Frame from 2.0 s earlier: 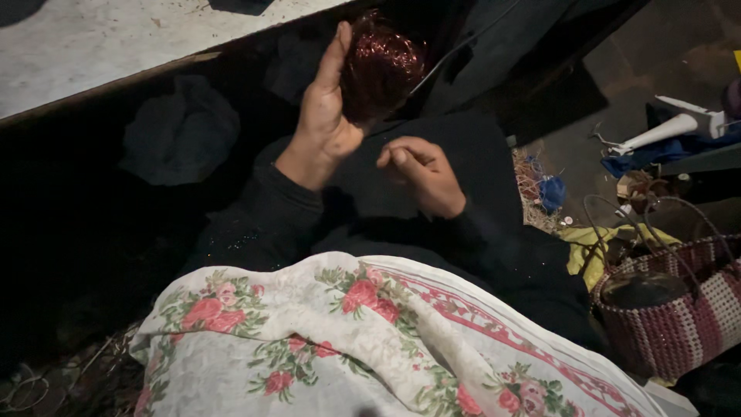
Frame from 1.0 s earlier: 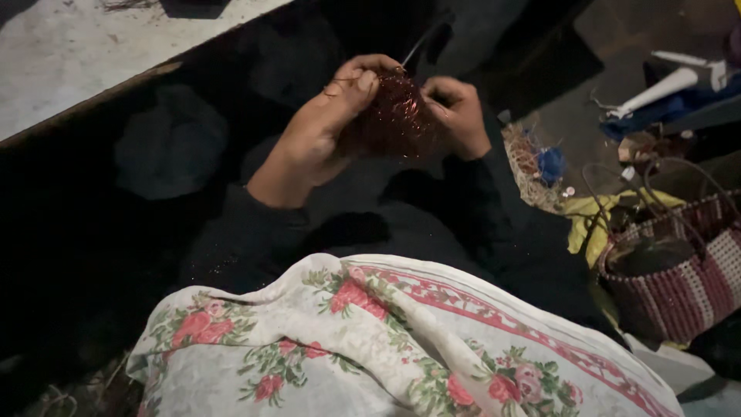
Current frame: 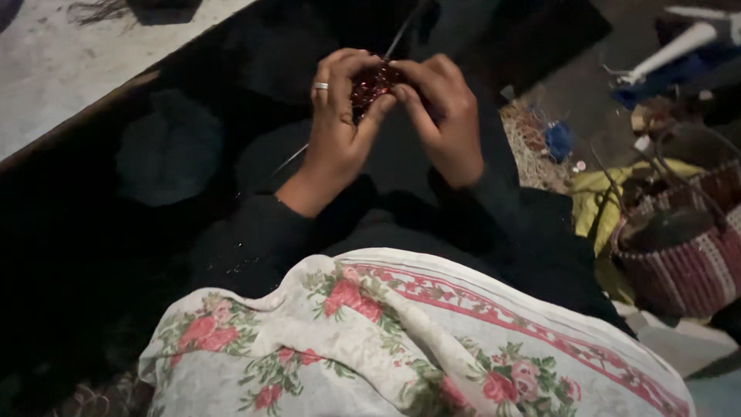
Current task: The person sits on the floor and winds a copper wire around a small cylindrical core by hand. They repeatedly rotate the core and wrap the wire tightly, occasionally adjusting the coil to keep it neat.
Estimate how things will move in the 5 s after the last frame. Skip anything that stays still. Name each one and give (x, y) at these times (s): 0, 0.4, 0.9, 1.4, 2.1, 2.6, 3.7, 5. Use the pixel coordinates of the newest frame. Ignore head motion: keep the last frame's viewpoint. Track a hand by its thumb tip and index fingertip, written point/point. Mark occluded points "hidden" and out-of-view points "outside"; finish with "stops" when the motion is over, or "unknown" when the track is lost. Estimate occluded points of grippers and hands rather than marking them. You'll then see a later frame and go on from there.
ball of copper wire: (375, 93) (349, 86) (381, 86) (384, 95) (318, 61) (341, 61) (368, 107) (366, 112)
left hand: (390, 100)/(370, 62) (369, 93)/(343, 59) (388, 123)/(355, 40) (392, 143)/(374, 57) (331, 90)/(288, 38) (359, 90)/(309, 28) (370, 120)/(358, 72) (365, 133)/(356, 64)
right hand: (402, 90)/(399, 66) (367, 141)/(380, 65) (378, 133)/(405, 44) (385, 141)/(411, 53) (341, 154)/(337, 111) (335, 201)/(321, 185) (404, 90)/(393, 82) (395, 92)/(379, 89)

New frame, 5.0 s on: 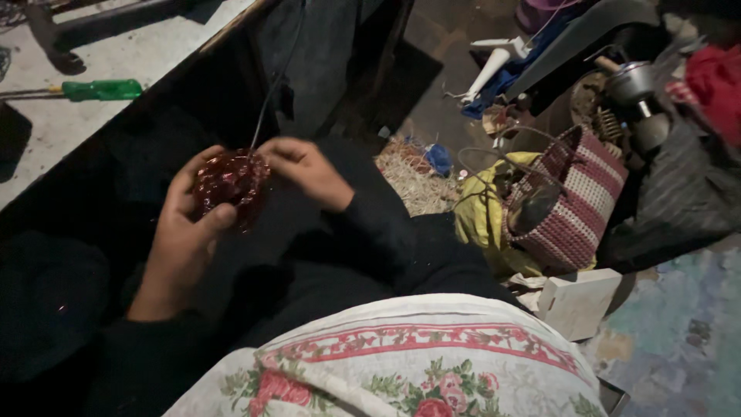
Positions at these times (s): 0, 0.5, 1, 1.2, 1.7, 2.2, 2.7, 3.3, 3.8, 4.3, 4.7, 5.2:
ball of copper wire: (233, 188) (36, 155) (214, 177) (253, 193) (276, 193) (280, 205) (285, 223) (245, 218) (102, 184) hidden hidden hidden
left hand: (234, 207)/(212, 148) (108, 175)/(18, 143) (243, 207)/(205, 142) (263, 207)/(246, 156) (296, 225)/(256, 159) (298, 241)/(260, 166) (312, 258)/(264, 185) (283, 270)/(225, 175) (200, 211)/(109, 138) (144, 222)/(38, 156) (164, 256)/(58, 178) (237, 203)/(144, 114)
right hand: (266, 159)/(252, 159) (222, 274)/(203, 268) (293, 166)/(276, 159) (300, 140)/(280, 140) (289, 137)/(273, 143) (291, 150)/(274, 147) (283, 147)/(262, 147) (271, 199)/(257, 205) (261, 225)/(240, 201) (339, 136)/(310, 99) (394, 98)/(382, 77) (398, 105)/(417, 58)

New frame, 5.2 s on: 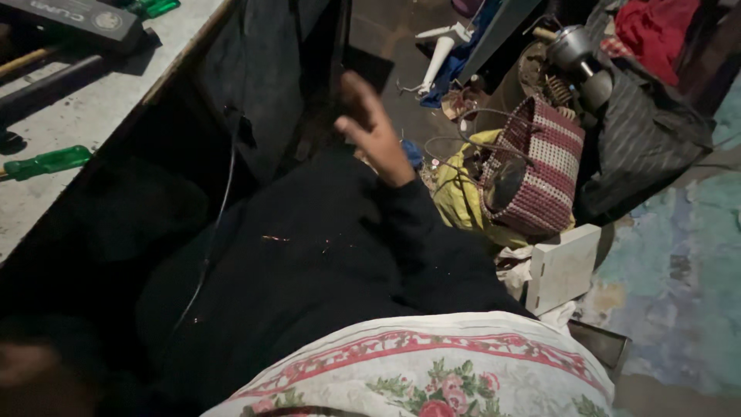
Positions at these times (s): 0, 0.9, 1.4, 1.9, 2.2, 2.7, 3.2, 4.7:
ball of copper wire: hidden (210, 211) (233, 204) (234, 204) (198, 205) (167, 220) (176, 227) (242, 204)
left hand: (181, 281)/(66, 218) (272, 269)/(171, 187) (273, 262)/(188, 176) (261, 259)/(192, 174) (232, 262)/(153, 177) (208, 272)/(115, 197) (222, 274)/(119, 197) (276, 241)/(209, 179)
right hand: (339, 132)/(348, 82) (361, 218)/(363, 132) (283, 255)/(261, 235) (264, 279)/(248, 252) (265, 258)/(247, 237) (251, 264)/(234, 247) (263, 240)/(249, 225) (601, 209)/(617, 204)

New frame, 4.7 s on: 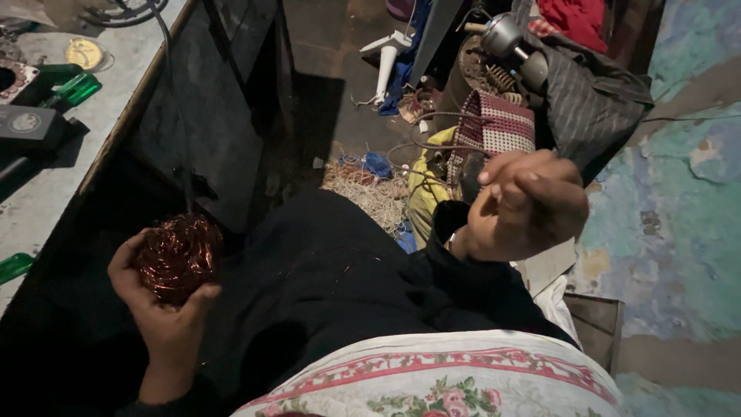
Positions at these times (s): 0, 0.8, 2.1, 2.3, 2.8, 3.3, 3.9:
ball of copper wire: (179, 257) (162, 257) (61, 340) (60, 348) (63, 360) (23, 392) outside
left hand: (224, 287)/(139, 239) (212, 294)/(118, 244) (131, 347)/outside (127, 360)/outside (128, 368)/outside (98, 398)/outside outside/(40, 359)
right hand: (517, 191)/(530, 183) (488, 187)/(504, 170) outside outside outside outside (145, 407)/(109, 305)

